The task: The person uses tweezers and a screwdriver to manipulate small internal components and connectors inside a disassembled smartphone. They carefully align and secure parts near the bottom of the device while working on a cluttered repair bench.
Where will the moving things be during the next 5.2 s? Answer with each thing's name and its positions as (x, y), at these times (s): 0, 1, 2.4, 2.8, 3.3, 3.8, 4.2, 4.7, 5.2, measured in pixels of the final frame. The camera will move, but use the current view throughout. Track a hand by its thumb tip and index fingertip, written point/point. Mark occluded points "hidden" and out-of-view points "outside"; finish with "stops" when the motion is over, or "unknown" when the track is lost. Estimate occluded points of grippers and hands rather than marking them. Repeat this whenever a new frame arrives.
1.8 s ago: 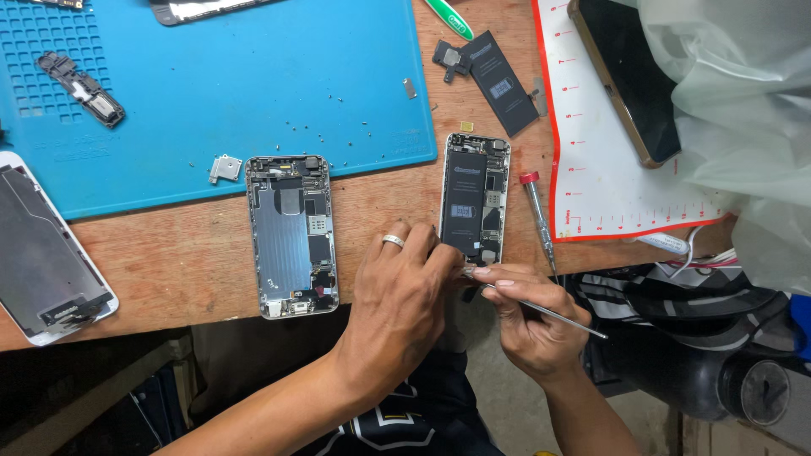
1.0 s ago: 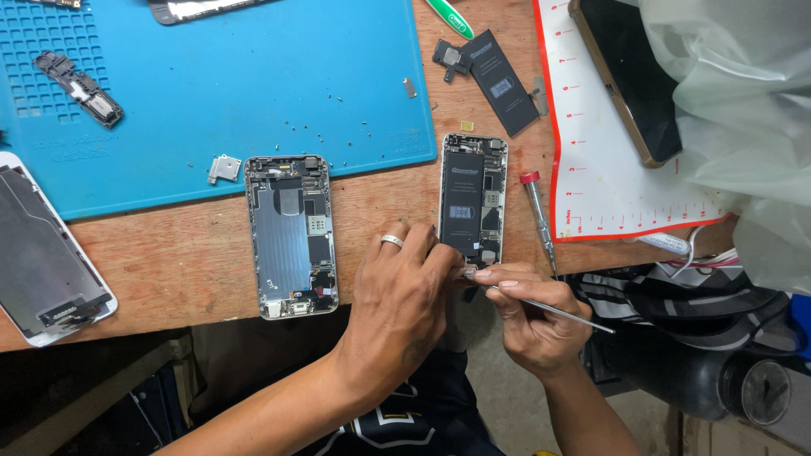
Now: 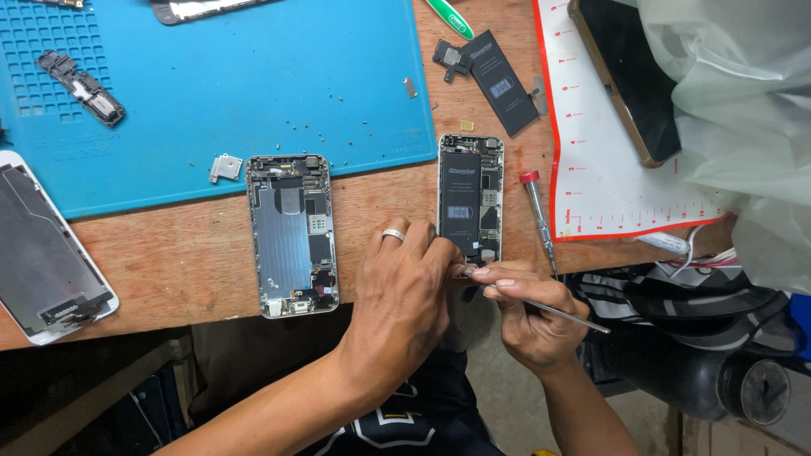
metal tweezers: (540, 305) (538, 305) (552, 287) (575, 326) (495, 342) (470, 336) (421, 352) (376, 339) (369, 334)
left hand: (437, 272)/(447, 263) (451, 261)/(448, 263) (452, 259)/(448, 256) (410, 310)/(409, 302) (290, 328)/(280, 319) (297, 327)/(286, 316) (281, 325)/(272, 314) (279, 330)/(266, 318) (276, 332)/(267, 321)
right hand: (490, 286)/(505, 279) (488, 286)/(503, 278) (505, 280)/(523, 272) (530, 315)/(558, 300) (453, 336)/(471, 320) (429, 333)/(444, 319) (379, 348)/(388, 333) (337, 340)/(339, 319) (332, 337)/(328, 314)

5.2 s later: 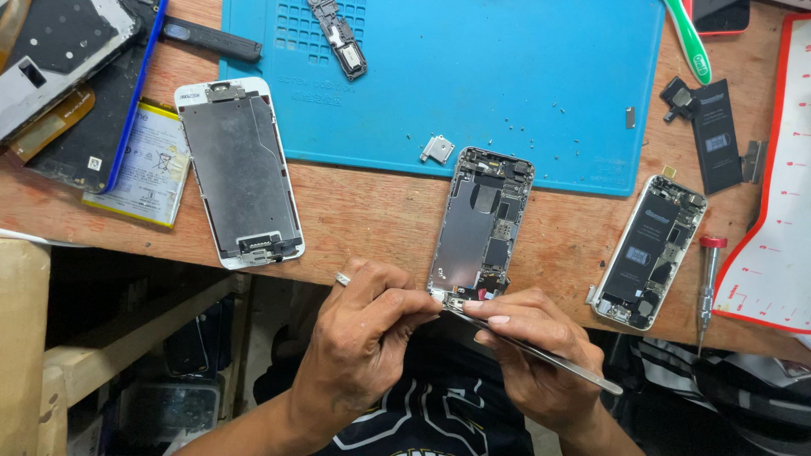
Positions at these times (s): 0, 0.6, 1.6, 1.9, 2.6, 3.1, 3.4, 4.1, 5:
metal tweezers: (531, 348) (529, 349) (538, 345) (533, 335) (527, 329) (525, 344) (530, 354) (521, 351) (532, 330)

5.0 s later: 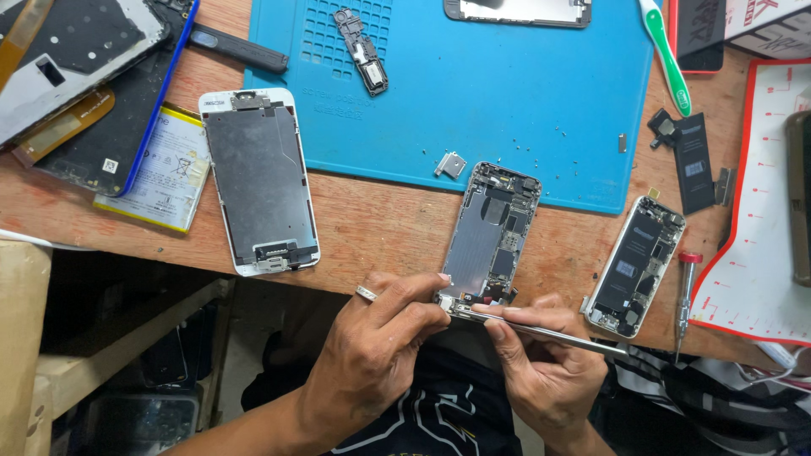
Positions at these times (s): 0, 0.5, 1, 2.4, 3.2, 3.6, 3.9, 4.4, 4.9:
metal tweezers: (537, 332) (542, 318) (542, 317) (529, 357) (525, 357) (528, 348) (530, 343) stops
left hand: (440, 327)/(439, 319) (441, 329)/(443, 319) (448, 330)/(456, 321) (440, 307)/(439, 297) (439, 310)/(437, 299) (441, 308)/(440, 300) (441, 307)/(439, 300) (444, 309)/(447, 295) (442, 306)/(450, 295)
right hand: (495, 325)/(508, 309) (498, 313)/(510, 302) (500, 313)/(512, 303) (476, 338)/(503, 327) (475, 337)/(501, 326) (483, 331)/(508, 322) (487, 328)/(514, 318) stops

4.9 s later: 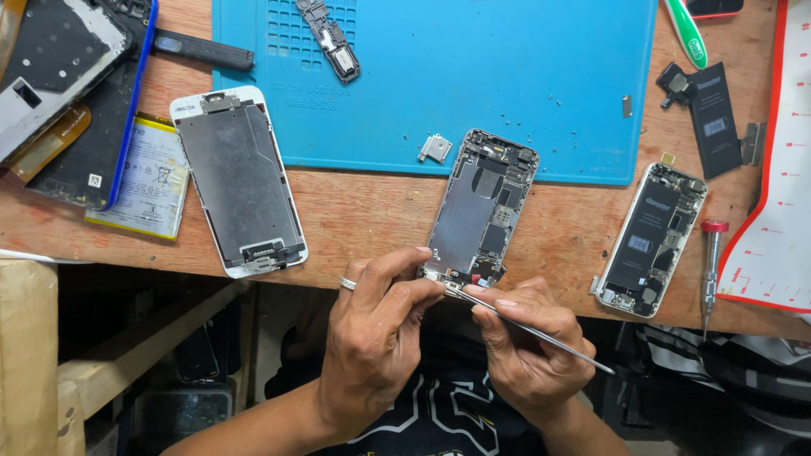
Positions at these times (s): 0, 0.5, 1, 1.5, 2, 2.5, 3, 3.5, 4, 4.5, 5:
left hand: (429, 296)/(435, 285) (428, 295)/(436, 276) (421, 297)/(437, 273) (411, 297)/(436, 275) (415, 300)/(432, 272) (420, 305)/(434, 282) (424, 309)/(441, 276) (422, 298)/(431, 280) (422, 300)/(426, 285) (425, 298)/(429, 281) (427, 307)/(429, 282)

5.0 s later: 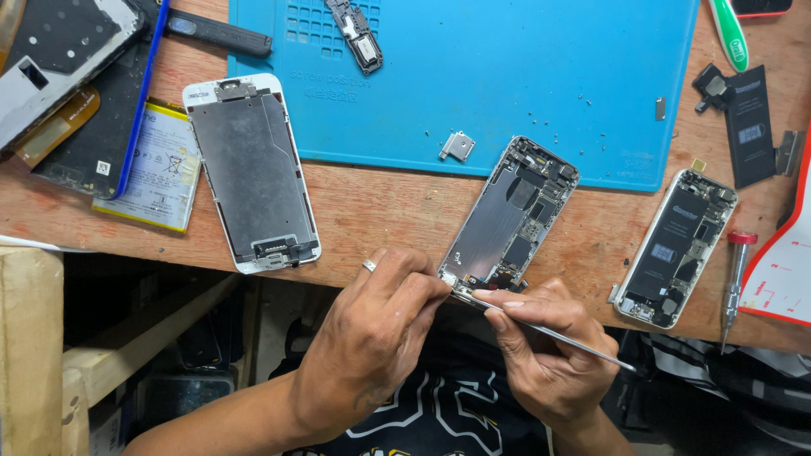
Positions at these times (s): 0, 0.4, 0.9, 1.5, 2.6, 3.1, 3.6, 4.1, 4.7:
metal tweezers: (542, 329) (547, 330) (547, 329) (554, 329) (548, 337) (549, 337) (558, 338) (551, 337) (551, 339)
right hand: (491, 312)/(510, 303) (494, 313)/(516, 302) (492, 310)/(516, 301) (500, 314)/(522, 302) stops

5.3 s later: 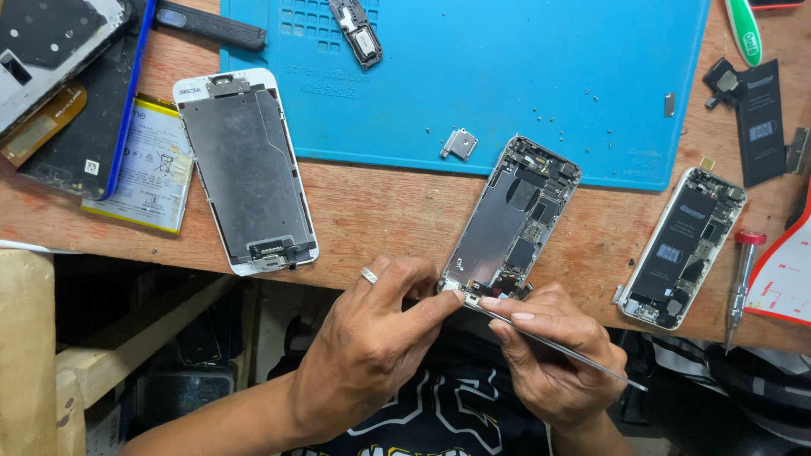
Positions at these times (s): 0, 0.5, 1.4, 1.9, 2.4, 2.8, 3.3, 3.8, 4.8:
metal tweezers: (555, 346) (561, 342) (556, 337) (565, 334) (555, 337) (553, 337) (557, 337) (556, 336) outside
left hand: (441, 324)/(460, 290) (436, 322)/(457, 293) (435, 319)/(451, 295) (434, 318)/(454, 297) (450, 317)/(442, 299) (451, 314)/(444, 300) (452, 316)/(444, 300) (452, 315)/(444, 299) (477, 311)/(467, 282)
right hand: (497, 324)/(521, 312) (505, 324)/(530, 311) (499, 321)/(523, 307) (509, 317)/(532, 306) (497, 321)/(524, 306) (494, 325)/(519, 310) (498, 323)/(524, 308) (498, 320)/(520, 307) outside

